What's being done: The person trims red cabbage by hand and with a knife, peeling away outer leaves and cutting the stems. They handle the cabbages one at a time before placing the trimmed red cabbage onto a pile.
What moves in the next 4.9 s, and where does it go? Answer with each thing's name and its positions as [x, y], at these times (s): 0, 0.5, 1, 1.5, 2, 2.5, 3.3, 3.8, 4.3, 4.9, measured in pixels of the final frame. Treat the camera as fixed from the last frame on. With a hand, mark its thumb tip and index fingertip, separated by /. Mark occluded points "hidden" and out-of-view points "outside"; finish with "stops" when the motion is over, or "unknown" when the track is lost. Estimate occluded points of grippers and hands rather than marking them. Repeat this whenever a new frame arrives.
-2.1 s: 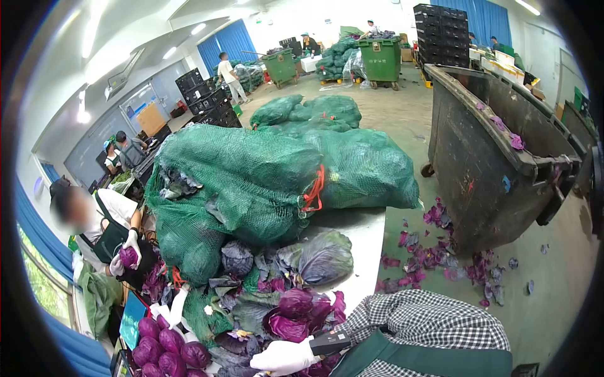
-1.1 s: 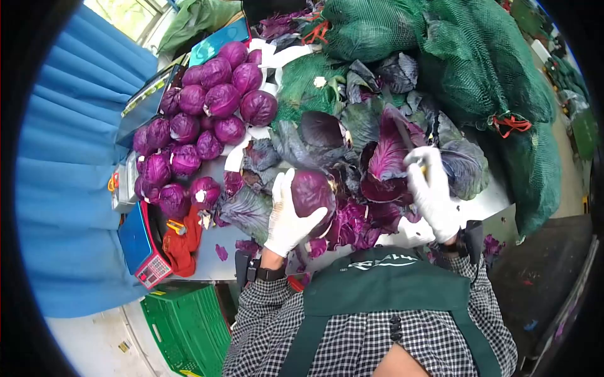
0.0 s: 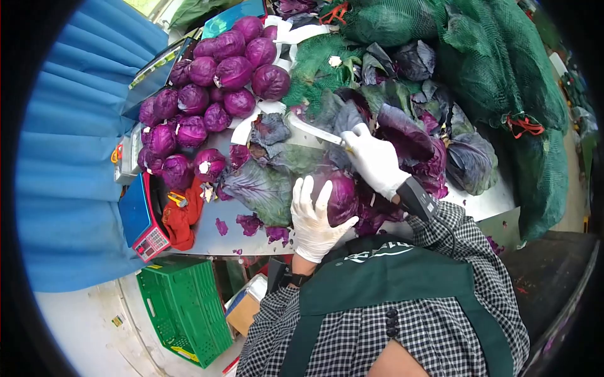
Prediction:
red cabbage head: [332, 198] [308, 197] [308, 194] [309, 192] [308, 190] [311, 188] [301, 196] [302, 192] [329, 173] [329, 187]
curved knife with yellow handle: [326, 136] [357, 172] [342, 192] [337, 190] [334, 188] [338, 185] [351, 190] hidden hidden [343, 189]
veined blue-grey cabbage leaf: [345, 127] [340, 131] [340, 131] [340, 131] [340, 131] [340, 131] [340, 131] [340, 131] [385, 92] [406, 87]
cabbage stem piece: hidden [326, 177] [325, 172] [327, 173] [327, 171] [330, 170] [338, 172] [364, 146] [389, 122] [398, 117]
left hand: [353, 216]/[326, 184] [325, 215]/[281, 185] [322, 208]/[282, 177] [321, 207]/[282, 176] [320, 207]/[282, 175] [322, 204]/[287, 170] [307, 212]/[276, 178] [304, 213]/[276, 176] [313, 174]/[302, 160] [328, 207]/[311, 163]
right hand: [349, 152]/[350, 143] [366, 190]/[368, 184] [352, 207]/[354, 198] [348, 205]/[355, 200] [345, 203]/[353, 199] [345, 201]/[356, 196] [357, 207]/[367, 203] [337, 191]/[339, 182] [399, 146]/[400, 143] [356, 201]/[358, 164]

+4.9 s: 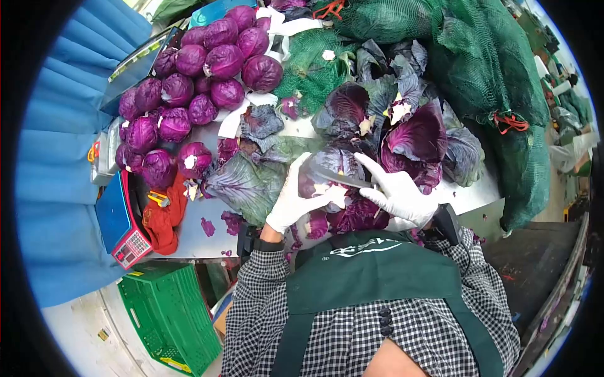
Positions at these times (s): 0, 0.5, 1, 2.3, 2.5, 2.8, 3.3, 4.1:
red cabbage head: [330, 179] [334, 176] [337, 188] [325, 197] [320, 189] [333, 185] [321, 185] [319, 187]
curved knife with yellow handle: [347, 180] [338, 176] [344, 153] [372, 162] [411, 125] [349, 152] [381, 136] [333, 190]
purple-grey cabbage leaf: hidden [338, 158] [343, 158] [349, 146] [355, 166] hidden hidden hidden
left hand: [331, 200]/[310, 155] [334, 203]/[314, 152] [331, 205]/[316, 167] [310, 193]/[303, 180] [292, 188]/[299, 178] [313, 183]/[312, 171] [292, 186]/[313, 179] [326, 206]/[296, 169]
right hand: [361, 193]/[361, 156] [355, 182]/[350, 152] [358, 169]/[350, 155] [374, 172]/[371, 162] [397, 136]/[405, 118] [353, 180]/[357, 155] [385, 160]/[392, 137] [346, 202]/[344, 167]

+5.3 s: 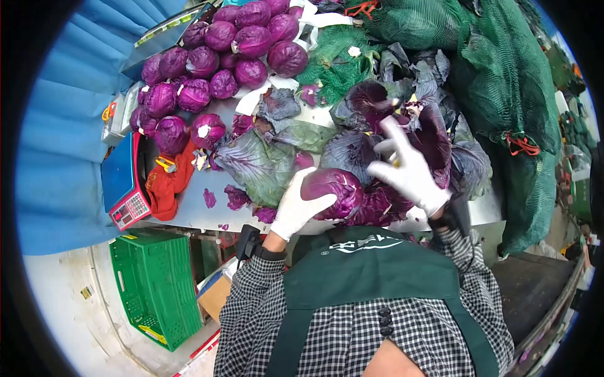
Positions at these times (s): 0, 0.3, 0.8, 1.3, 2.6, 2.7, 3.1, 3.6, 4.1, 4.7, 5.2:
red cabbage head: [332, 193] [332, 199] [332, 193] [337, 198] [340, 187] [338, 188] [344, 199] [345, 199] [328, 184] [335, 177] [334, 181]
curved knife with yellow handle: [385, 143] [341, 189] [405, 116] [331, 170] [350, 160] [349, 160] [346, 163] [356, 157] [366, 150] [349, 186] [348, 189]
left hand: [330, 198]/[316, 171] [336, 213]/[321, 174] [334, 209]/[307, 171] [342, 212]/[317, 161] [345, 209]/[324, 163] [348, 210]/[328, 162] [338, 228]/[332, 172] [348, 225]/[341, 171] [334, 206]/[309, 163] [321, 180]/[320, 165] [324, 183]/[321, 169]
right hand: [375, 165]/[389, 121] [355, 195]/[354, 178] [393, 139]/[407, 116] [357, 178]/[359, 169] [356, 188]/[361, 170] [361, 185]/[362, 174] [350, 195]/[365, 178] [363, 187]/[368, 177] [367, 185]/[377, 163] [365, 197]/[364, 160] [363, 200]/[362, 165]

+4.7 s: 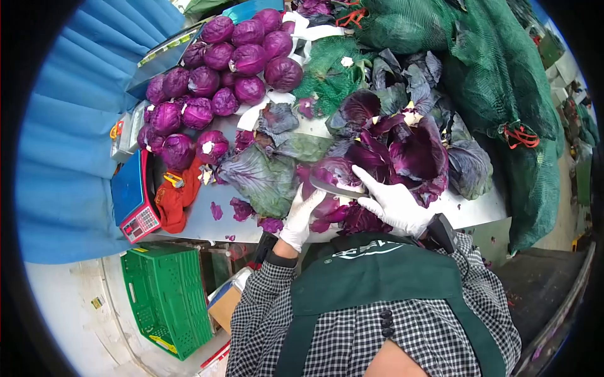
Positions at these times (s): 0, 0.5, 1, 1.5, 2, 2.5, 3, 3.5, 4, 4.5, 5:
red cabbage head: [332, 185] [332, 189] [331, 195] [336, 200] [333, 204] [335, 212] [336, 214] [307, 179] [322, 185] [333, 199] [328, 194]
curved knife with yellow handle: [344, 192] [344, 195] [350, 185] [355, 176] [382, 136] [361, 176] [359, 165] [348, 165] [330, 193] [365, 137] [333, 199]
glossy purple cabbage leaf: hidden hidden [335, 180] [351, 184] [356, 157] [345, 164] hidden hidden hidden hidden hidden
left hand: [319, 189]/[318, 174] [321, 191]/[320, 178] [326, 195]/[323, 180] [336, 203]/[325, 180] [337, 228]/[316, 181] [339, 235]/[311, 191] [338, 238]/[315, 189] [276, 185]/[297, 174] [299, 186]/[311, 186] [314, 194]/[315, 184] [305, 193]/[311, 187]
right hand: [360, 202]/[358, 166] [359, 206]/[356, 171] [361, 193]/[357, 172] [364, 185]/[364, 178] [377, 170]/[384, 152] [350, 183]/[351, 175] [351, 174]/[357, 173] [363, 184]/[361, 147] [350, 205]/[345, 163] [372, 165]/[371, 144] [351, 212]/[346, 172]

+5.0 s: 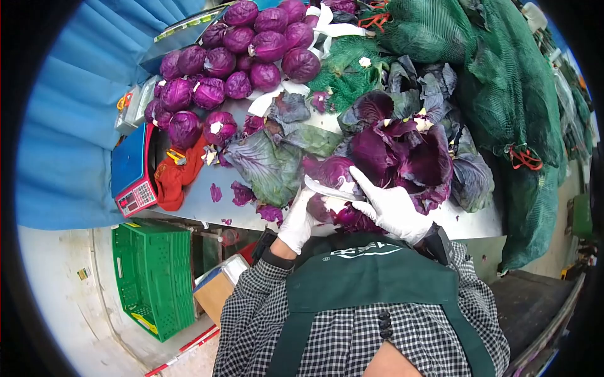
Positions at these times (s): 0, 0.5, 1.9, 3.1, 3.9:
red cabbage head: [332, 188] [332, 188] [332, 196] [338, 195] [344, 192]
curved knife with yellow handle: [338, 193] [338, 187] [338, 195] [340, 185] [367, 151]
bright purple cabbage leaf: hidden hidden hidden [338, 180] [362, 154]
left hand: [311, 184]/[317, 179] [315, 184]/[321, 177] [310, 191]/[322, 186] [331, 188]/[327, 177] [344, 205]/[324, 166]
right hand: [355, 208]/[354, 168] [356, 201]/[355, 168] [354, 208]/[352, 174] [357, 198]/[354, 177] [372, 163]/[375, 157]

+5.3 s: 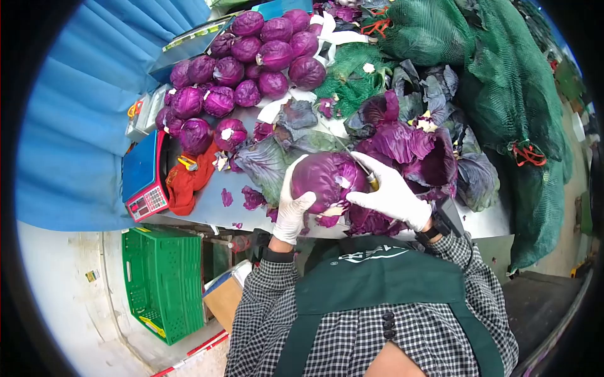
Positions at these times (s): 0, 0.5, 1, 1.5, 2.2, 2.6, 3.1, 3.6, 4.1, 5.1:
red cabbage head: [327, 183] [327, 185] [323, 166] [333, 159] [351, 158] [331, 164] [354, 167] [341, 161] [153, 120] [204, 101]
curved knife with yellow handle: [361, 167] [379, 139] [341, 168] [306, 223] [395, 139] [393, 136] [402, 144] [412, 162] [355, 166] [405, 177]
bright purple cabbage leaf: [403, 142] [403, 142] [403, 142] [403, 142] [403, 142] [403, 142] [403, 142] [403, 142] [403, 142] [399, 101]
left hand: [307, 193]/[305, 161] [302, 189]/[306, 164] [297, 166]/[309, 156] [307, 158]/[321, 156] [321, 182]/[318, 144] [295, 183]/[308, 150] [350, 210]/[322, 143] [355, 194]/[315, 141] [189, 124]/[151, 118] [328, 67]/[333, 39]
right hand: [348, 196]/[354, 153] [376, 170]/[373, 160] [348, 186]/[348, 154] [325, 217]/[333, 207] [387, 162]/[376, 138] [378, 182]/[378, 132] [384, 179]/[381, 139] [405, 181]/[391, 166] [348, 179]/[341, 175] [410, 165]/[402, 165]

